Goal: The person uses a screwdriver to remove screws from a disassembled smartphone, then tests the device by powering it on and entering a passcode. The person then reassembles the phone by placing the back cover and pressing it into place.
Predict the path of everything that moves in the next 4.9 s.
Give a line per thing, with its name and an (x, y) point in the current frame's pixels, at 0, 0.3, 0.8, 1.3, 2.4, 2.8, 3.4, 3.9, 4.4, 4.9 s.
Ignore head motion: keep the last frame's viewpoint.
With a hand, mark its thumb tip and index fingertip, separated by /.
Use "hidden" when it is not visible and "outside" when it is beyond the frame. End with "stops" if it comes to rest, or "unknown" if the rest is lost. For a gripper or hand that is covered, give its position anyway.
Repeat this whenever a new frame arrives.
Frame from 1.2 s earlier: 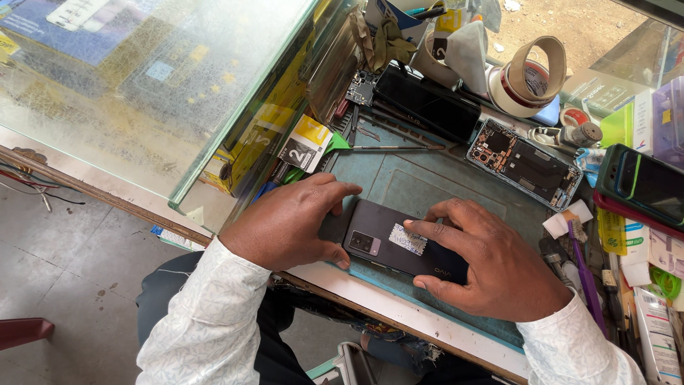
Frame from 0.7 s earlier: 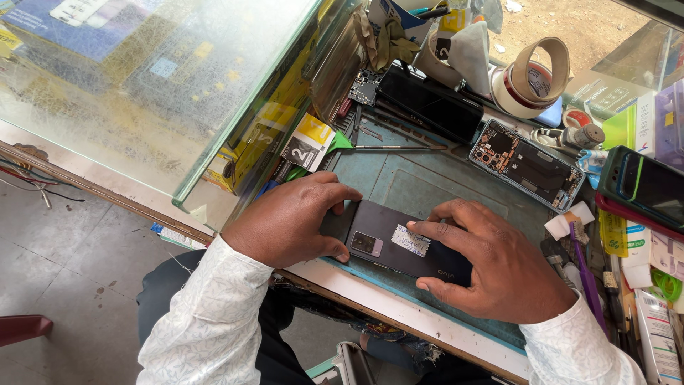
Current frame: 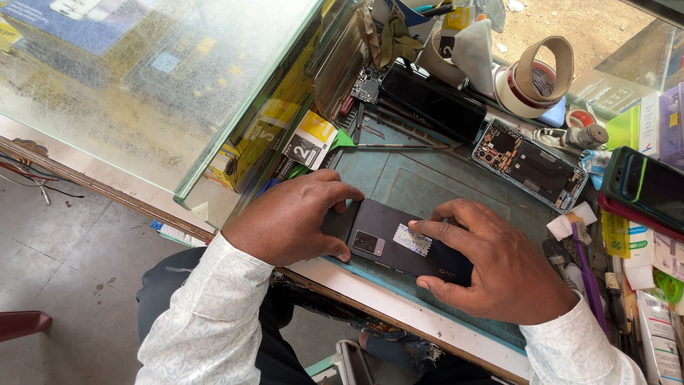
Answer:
left hand: (344, 261)/(364, 196) (340, 254)/(367, 197) (346, 241)/(368, 197) (345, 250)/(368, 196) (348, 258)/(368, 194) (355, 262)/(375, 194) (362, 264)/(372, 199) (362, 266)/(369, 198) (364, 260)/(373, 196) (357, 222)/(373, 196)
right hand: (425, 283)/(416, 226) (426, 283)/(415, 225) (424, 284)/(415, 225) (421, 285)/(415, 225) (419, 286)/(418, 224) (427, 294)/(417, 224) (472, 278)/(458, 236) (468, 280)/(457, 233) (470, 280)/(462, 235) (468, 280)/(455, 232)

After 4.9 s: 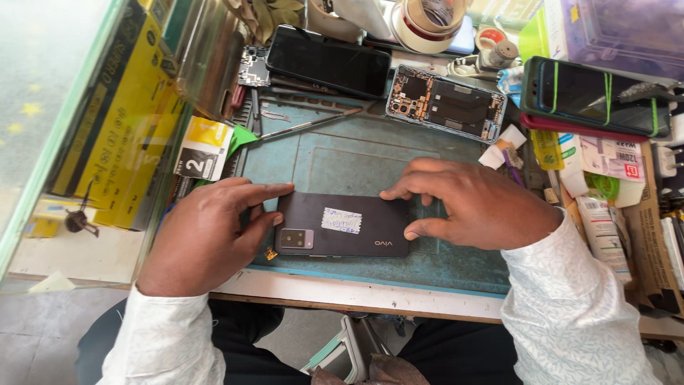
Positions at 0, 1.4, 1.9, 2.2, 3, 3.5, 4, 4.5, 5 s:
dark Vivo smartphone with white sticker: (342, 225) (358, 194) (357, 193) (356, 193) (359, 204) (355, 205) (350, 204) (349, 205) (349, 198)
left hand: (274, 220)/(285, 187) (286, 197)/(295, 177) (296, 194)/(301, 171) (294, 193)/(301, 172) (315, 218)/(318, 196) (315, 216)/(319, 195) (314, 217)/(319, 192) (332, 217)/(325, 194) (333, 209)/(325, 187)
right hand: (406, 244)/(385, 197) (418, 205)/(403, 181) (424, 203)/(402, 176) (427, 198)/(414, 177) (423, 220)/(431, 207) (377, 230)/(369, 196) (367, 221)/(364, 200) (366, 220)/(365, 202) (365, 212)/(366, 194)

